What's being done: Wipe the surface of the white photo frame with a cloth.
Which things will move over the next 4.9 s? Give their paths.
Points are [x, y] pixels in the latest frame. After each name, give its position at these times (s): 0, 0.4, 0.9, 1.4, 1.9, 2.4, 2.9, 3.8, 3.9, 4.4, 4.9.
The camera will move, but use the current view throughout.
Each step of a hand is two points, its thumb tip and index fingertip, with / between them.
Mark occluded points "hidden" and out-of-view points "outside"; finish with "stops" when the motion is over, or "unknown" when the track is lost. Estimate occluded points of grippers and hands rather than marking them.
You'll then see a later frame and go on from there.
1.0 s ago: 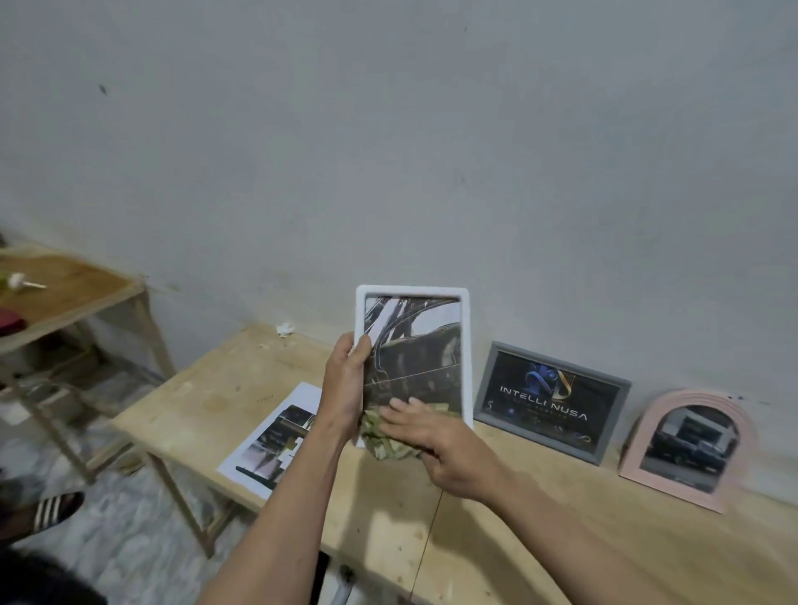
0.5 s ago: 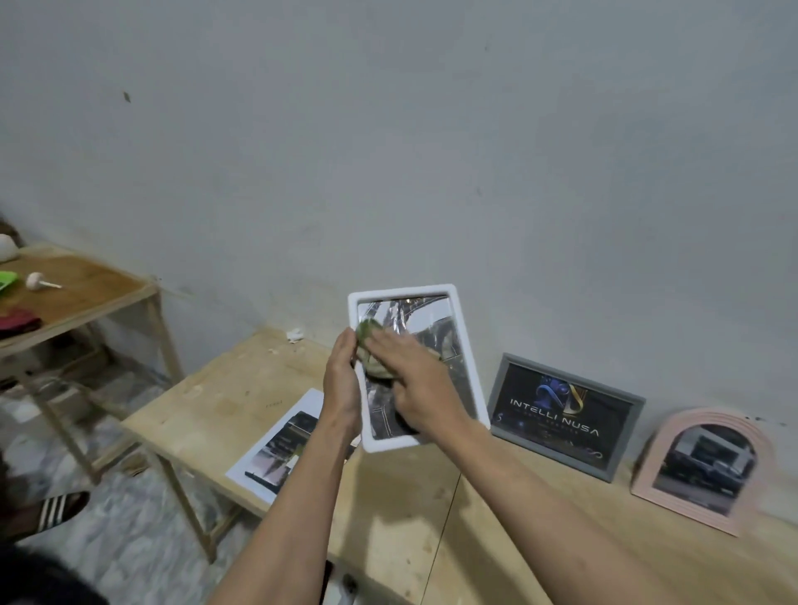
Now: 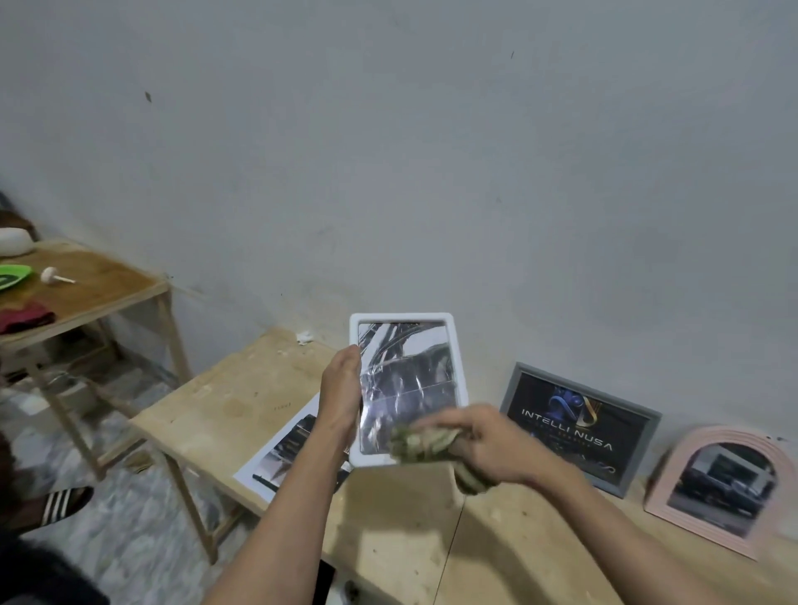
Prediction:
white photo frame: [407, 387] [428, 361] [417, 374] [420, 377] [393, 355] [419, 360] [434, 365] [392, 362] [388, 366] [416, 377] [426, 370]
olive green cloth: [436, 449] [380, 338] [383, 295] [442, 314] [474, 418] [399, 422] [403, 339] [435, 399] [433, 428] [384, 377] [403, 302]
left hand: [357, 347]/[374, 351] [361, 308]/[401, 322] [379, 321]/[388, 327] [379, 336]/[380, 341] [354, 310]/[357, 317] [372, 318]/[379, 331] [383, 318]/[396, 322] [339, 314]/[355, 320] [330, 316]/[346, 321] [359, 329]/[374, 331] [370, 319]/[390, 323]
right hand: [438, 439]/[404, 424] [396, 367]/[366, 324] [414, 328]/[380, 287] [461, 341]/[435, 312] [483, 405]/[438, 386] [424, 433]/[379, 417] [423, 368]/[388, 335] [473, 421]/[428, 386] [464, 440]/[424, 416] [413, 404]/[377, 372] [431, 331]/[401, 291]

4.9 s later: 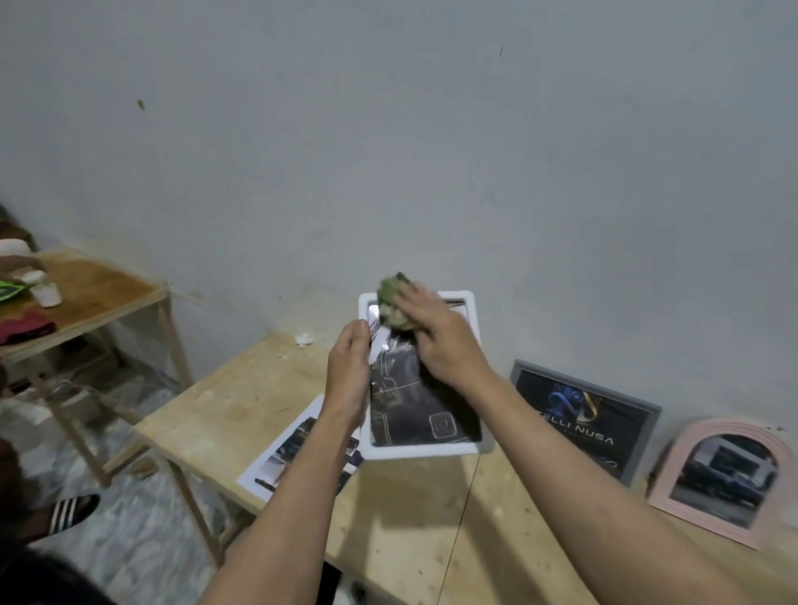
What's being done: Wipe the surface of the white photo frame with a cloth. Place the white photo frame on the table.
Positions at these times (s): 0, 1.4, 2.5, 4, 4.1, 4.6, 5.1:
white photo frame: [421, 372] [426, 365] [401, 381] [613, 467] [661, 486] outside outside
olive green cloth: [397, 304] [433, 337] [448, 365] [458, 417] stops
left hand: [364, 322]/[385, 326] [387, 334]/[399, 341] [365, 351]/[369, 357] [565, 440]/[573, 443] [609, 452]/[618, 457] outside outside
right hand: [426, 332]/[394, 293] [457, 342]/[431, 321] [454, 357]/[445, 345] [655, 489]/[645, 479] [714, 510]/[700, 504] outside outside

